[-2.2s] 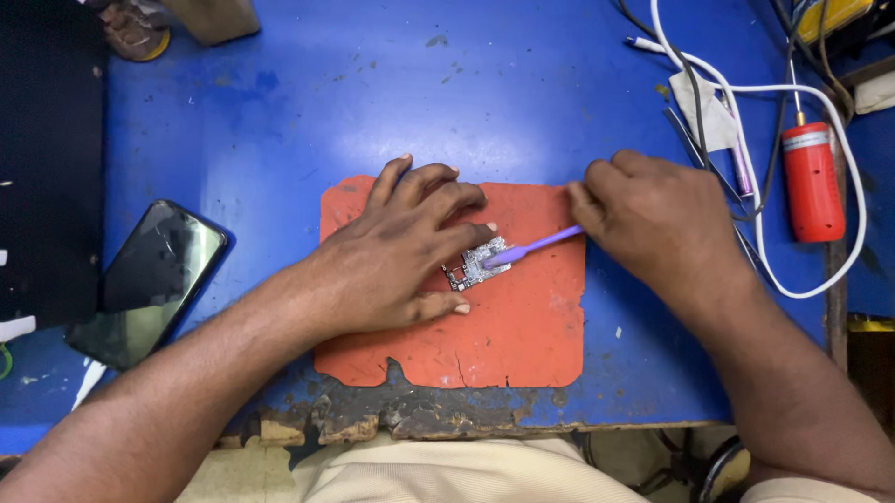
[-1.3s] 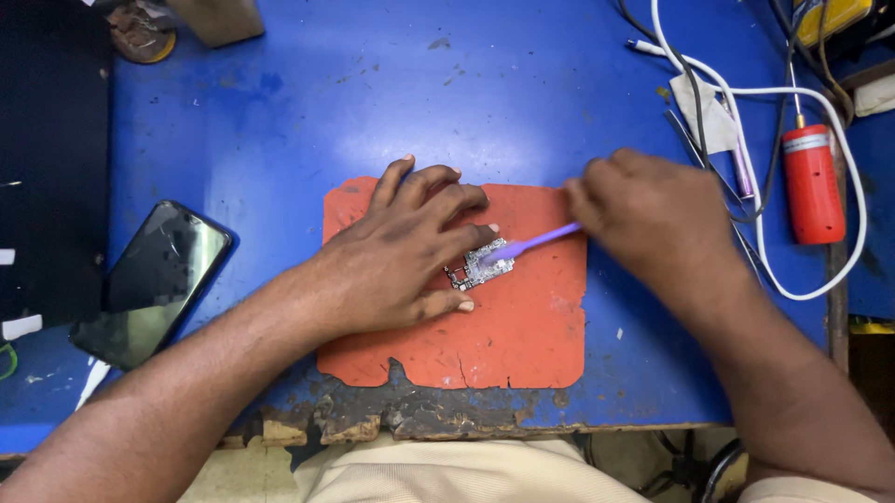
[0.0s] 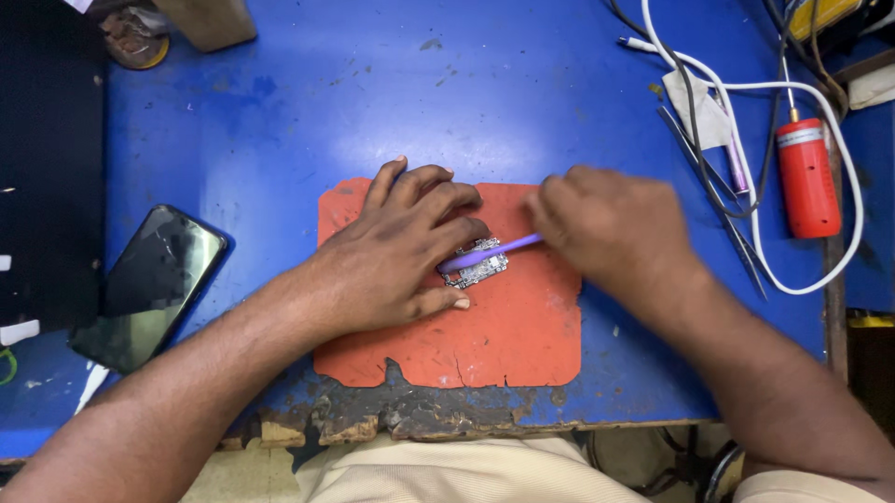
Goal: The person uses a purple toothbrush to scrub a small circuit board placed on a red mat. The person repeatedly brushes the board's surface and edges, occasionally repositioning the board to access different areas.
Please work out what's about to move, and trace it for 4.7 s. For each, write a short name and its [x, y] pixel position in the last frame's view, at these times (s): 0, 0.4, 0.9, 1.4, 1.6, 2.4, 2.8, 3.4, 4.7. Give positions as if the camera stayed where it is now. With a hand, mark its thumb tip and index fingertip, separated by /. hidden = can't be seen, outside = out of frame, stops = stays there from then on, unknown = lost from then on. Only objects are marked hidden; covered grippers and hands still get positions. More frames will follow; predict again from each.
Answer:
purple toothbrush: [494, 251] [513, 235] [505, 241] [507, 245] [511, 241] [497, 252] [531, 236] [501, 256] [501, 250]
right hand: [538, 195]/[572, 207] [544, 192]/[573, 201] [543, 194]/[579, 204] [548, 192]/[578, 204] [555, 195]/[584, 204] [546, 203]/[573, 215] [555, 196]/[584, 207] [545, 202]/[577, 210] [539, 230]/[568, 210]

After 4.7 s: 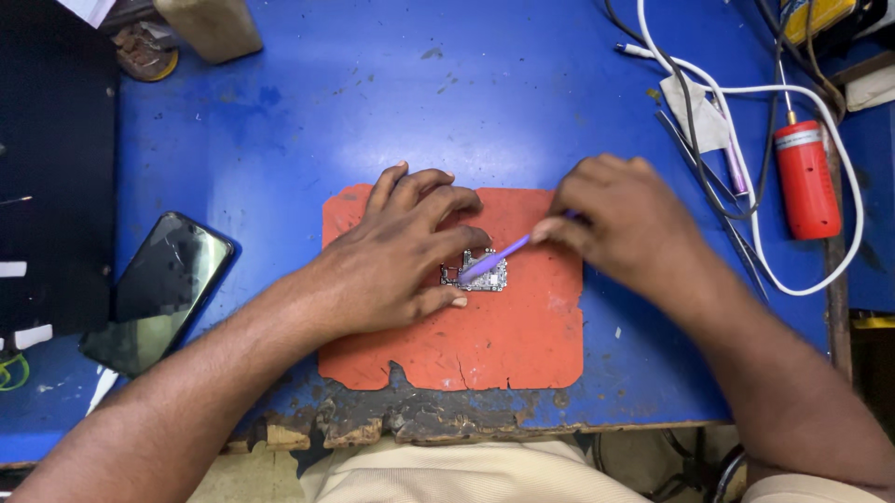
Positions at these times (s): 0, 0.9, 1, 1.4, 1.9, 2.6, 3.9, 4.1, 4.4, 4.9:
purple toothbrush: [503, 254] [503, 281] [527, 257] [514, 254] [499, 267] [523, 234] [534, 250] [497, 285] [496, 280] [523, 240]
left hand: [457, 307]/[482, 247] [442, 294]/[464, 253] [451, 304]/[457, 253] [435, 295]/[471, 238] [432, 288]/[474, 243] stops
right hand: [541, 234]/[569, 215] [546, 255]/[560, 228] [553, 242]/[569, 219] [546, 240]/[567, 217] [534, 246]/[563, 225] [550, 230]/[578, 212] [550, 239]/[579, 216] [550, 255]/[576, 235] [543, 249]/[572, 228] [547, 233]/[576, 215]

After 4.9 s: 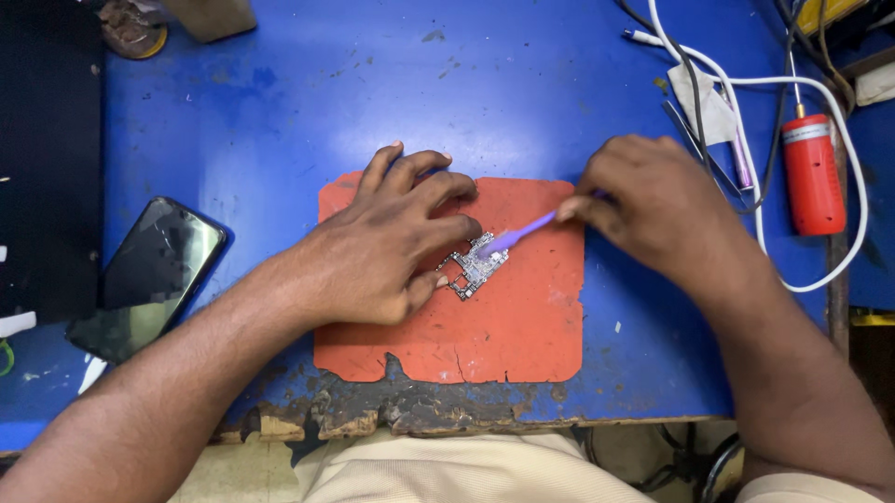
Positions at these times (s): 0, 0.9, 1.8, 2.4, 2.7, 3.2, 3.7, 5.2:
purple toothbrush: [523, 232] [500, 248] [483, 261] [499, 247] [509, 241] [502, 251] [496, 254] [521, 224]
right hand: [548, 225]/[578, 207] [538, 230]/[567, 213] [560, 227]/[557, 228] [565, 226]/[561, 227] [564, 227]/[556, 221] [557, 227]/[549, 216] [561, 226]/[549, 222] [568, 210]/[561, 211]

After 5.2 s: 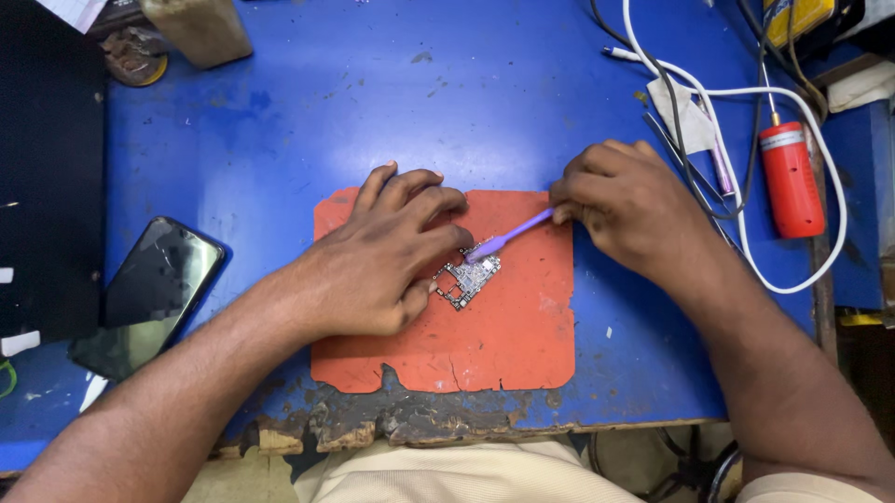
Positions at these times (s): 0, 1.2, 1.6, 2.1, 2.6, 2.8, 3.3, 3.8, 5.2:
purple toothbrush: [510, 235] [496, 277] [522, 254] [490, 270] [511, 240] [478, 268] [507, 236] [487, 261] [500, 239]
right hand: [556, 220]/[549, 221] [565, 239]/[541, 240] [567, 230]/[555, 227] [561, 230]/[534, 226] [561, 222]/[553, 221] [559, 228]/[541, 232] [550, 224]/[542, 223] [548, 227]/[539, 228] [560, 215]/[546, 221]

